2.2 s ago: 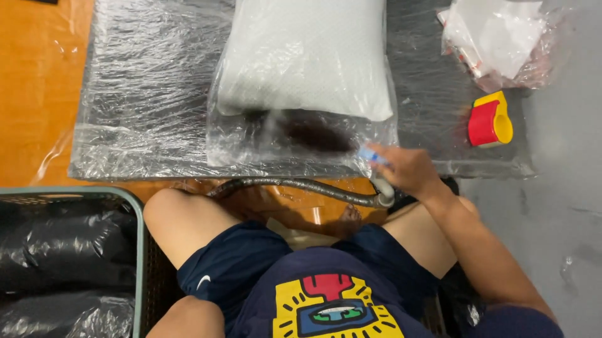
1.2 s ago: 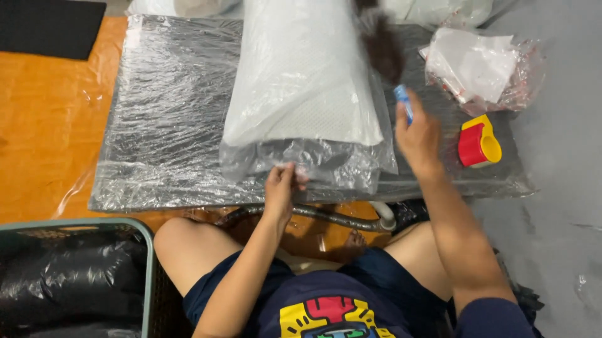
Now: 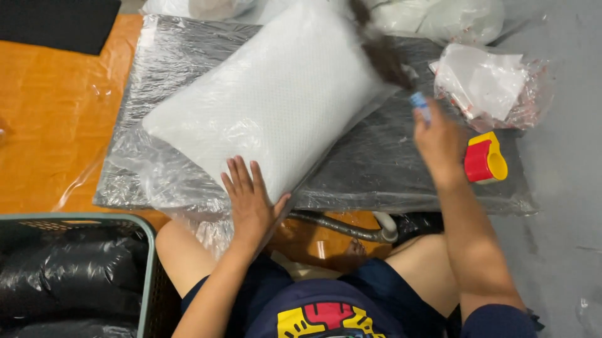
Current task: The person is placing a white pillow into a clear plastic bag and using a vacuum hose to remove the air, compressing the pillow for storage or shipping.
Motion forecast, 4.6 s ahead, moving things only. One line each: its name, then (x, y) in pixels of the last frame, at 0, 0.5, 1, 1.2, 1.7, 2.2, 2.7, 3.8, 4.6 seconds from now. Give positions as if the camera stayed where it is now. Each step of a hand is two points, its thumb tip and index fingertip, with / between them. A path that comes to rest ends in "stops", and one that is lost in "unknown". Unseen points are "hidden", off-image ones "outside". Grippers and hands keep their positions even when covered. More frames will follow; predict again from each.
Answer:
white pillow in clear plastic bag: (268, 108) (275, 114) (276, 108) (271, 109) (274, 110) (283, 107) (280, 105) (274, 112) (271, 120)
brown feather duster with blue handle: (376, 45) (295, 80) (256, 180) (405, 81) (342, 122) (287, 136) (252, 168) (315, 115) (351, 105)
left hand: (291, 195)/(253, 159) (291, 201)/(259, 178) (295, 204)/(261, 186) (293, 203)/(260, 177) (294, 204)/(262, 184) (292, 205)/(260, 178) (292, 206)/(261, 181) (290, 208)/(251, 182) (234, 226)/(196, 219)
right hand: (405, 120)/(408, 110) (376, 116)/(387, 108) (351, 191)/(346, 171) (410, 162)/(416, 151) (380, 200)/(385, 187) (374, 170)/(375, 152) (338, 168)/(336, 149) (369, 194)/(371, 185) (386, 192)/(390, 182)

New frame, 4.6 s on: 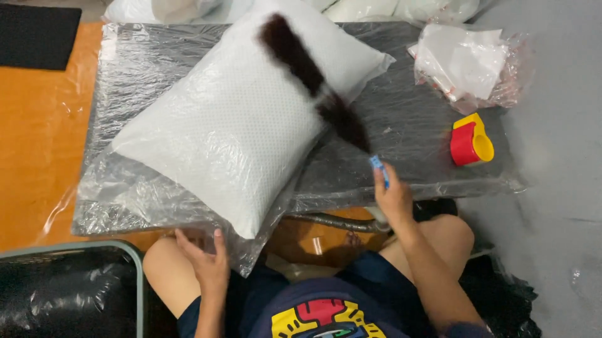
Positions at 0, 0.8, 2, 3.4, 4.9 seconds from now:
white pillow in clear plastic bag: (245, 120) (258, 130) (276, 117) (280, 127) (286, 122)
brown feather duster with blue handle: (325, 96) (401, 109) (401, 109) (266, 218) (225, 193)
left hand: (220, 235)/(178, 232) (246, 249)/(243, 253) (262, 224)/(263, 219) (247, 251)/(257, 252) (324, 213)/(280, 187)
right hand: (371, 181)/(374, 169) (320, 184)/(311, 174) (262, 213)/(247, 187) (361, 227)/(339, 209) (316, 167)/(309, 153)

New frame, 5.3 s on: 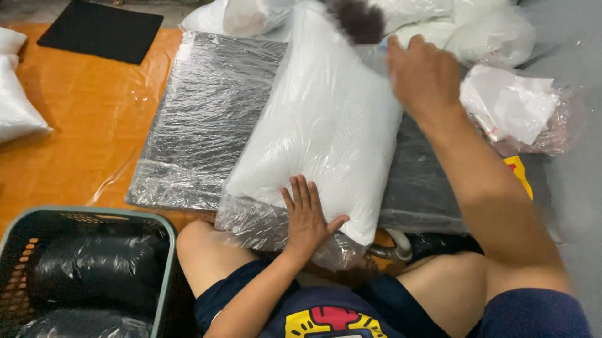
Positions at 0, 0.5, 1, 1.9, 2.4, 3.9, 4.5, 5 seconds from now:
white pillow in clear plastic bag: (322, 131) (321, 131) (325, 132) (327, 143) (324, 144) (324, 128) (316, 128) (323, 124)
brown feather duster with blue handle: (359, 21) (454, 69) (360, 127) (340, 168) (292, 255) (381, 57) (398, 104) (297, 172)
left hand: (350, 219)/(311, 180) (348, 219)/(309, 182) (319, 219)/(280, 183) (209, 204)/(214, 202) (205, 201)/(207, 199) (295, 182)/(247, 153) (288, 181)/(244, 158) (240, 200)/(240, 198)
right hand: (394, 60)/(396, 42) (464, 98)/(475, 98) (405, 207)/(409, 201) (403, 244)/(407, 233) (382, 265)/(382, 250) (419, 120)/(423, 114) (425, 187)/(427, 180) (387, 219)/(390, 203)

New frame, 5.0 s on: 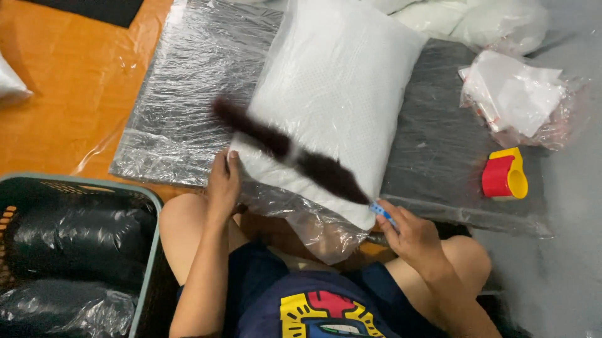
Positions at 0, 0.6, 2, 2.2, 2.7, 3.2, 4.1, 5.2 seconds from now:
white pillow in clear plastic bag: (327, 111) (332, 112) (339, 117) (338, 116) (341, 99) (332, 85) (300, 99) (297, 122)
brown feather duster with blue handle: (301, 158) (264, 127) (460, 136) stops
vacuum hose with gray nozzle: (397, 234) (397, 234) (397, 234) (397, 234) (397, 234) hidden hidden (366, 239)
left hand: (238, 184)/(238, 182) (262, 178)/(254, 175) (263, 175)/(255, 176) (267, 176)/(266, 181) (273, 138)/(273, 145) (280, 120)/(270, 127) (360, 247)/(363, 218) (354, 220)/(354, 222)
right hand: (389, 211)/(393, 195) (347, 121)/(350, 112) (431, 185)/(459, 173) (384, 196)/(403, 183) (405, 152)/(413, 150) (358, 163)/(391, 145) (363, 180)/(369, 174) (363, 250)/(374, 235)

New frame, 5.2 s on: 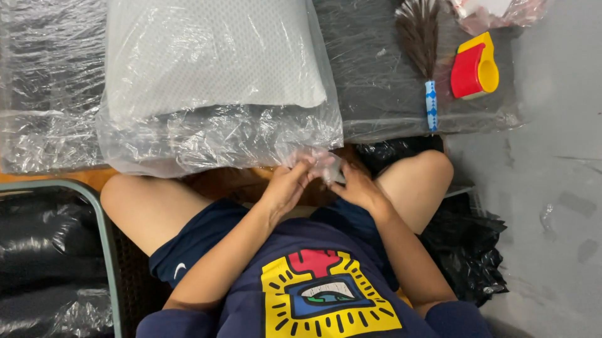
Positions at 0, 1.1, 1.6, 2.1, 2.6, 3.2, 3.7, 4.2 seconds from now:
vacuum hose with gray nozzle: (333, 173) (337, 174) (332, 171) (331, 176) (330, 166) (333, 159) stops
left hand: (314, 160)/(315, 162) (311, 147)/(312, 156) (310, 155)/(302, 161) (315, 148)/(298, 165) (316, 149)/(303, 170) (309, 147)/(304, 178) (308, 154)/(307, 171) (312, 154)/(307, 179)
right hand: (332, 184)/(341, 167) (328, 187)/(338, 166) (324, 183)/(334, 164) (322, 190)/(332, 168) (324, 181)/(331, 161) (326, 171)/(332, 137) (322, 167)/(335, 139) (324, 163)/(333, 136)

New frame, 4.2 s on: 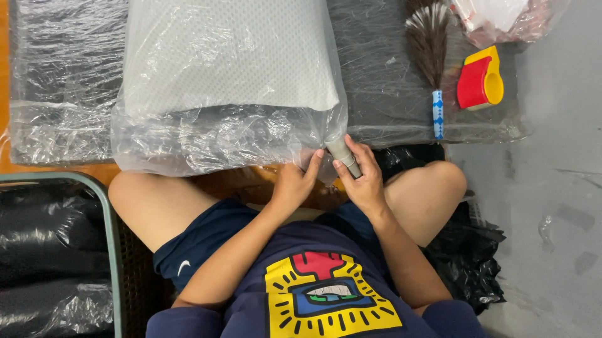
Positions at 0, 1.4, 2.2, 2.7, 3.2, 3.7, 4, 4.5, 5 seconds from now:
white pillow in clear plastic bag: (230, 56) (229, 54) (233, 48) (232, 47) (232, 47) (232, 47) (231, 44) (228, 40) (233, 35)
vacuum hose with gray nozzle: (343, 157) (340, 148) (336, 161) (333, 163) (328, 160) (325, 159) stops
left hand: (322, 154)/(315, 178) (329, 182)/(322, 159) (342, 181)/(343, 166) (341, 179)/(331, 160) (328, 166)/(306, 146) (328, 164)/(312, 147) (330, 163)/(315, 149) (330, 158)/(319, 158) (307, 154)/(312, 147)
right hand: (332, 163)/(343, 137) (328, 152)/(344, 139) (333, 123)/(324, 125) (333, 126)/(327, 116) (331, 142)/(330, 143) (332, 143)/(340, 149) (334, 116)/(319, 132) (304, 131)/(298, 124) (302, 125)/(301, 120)

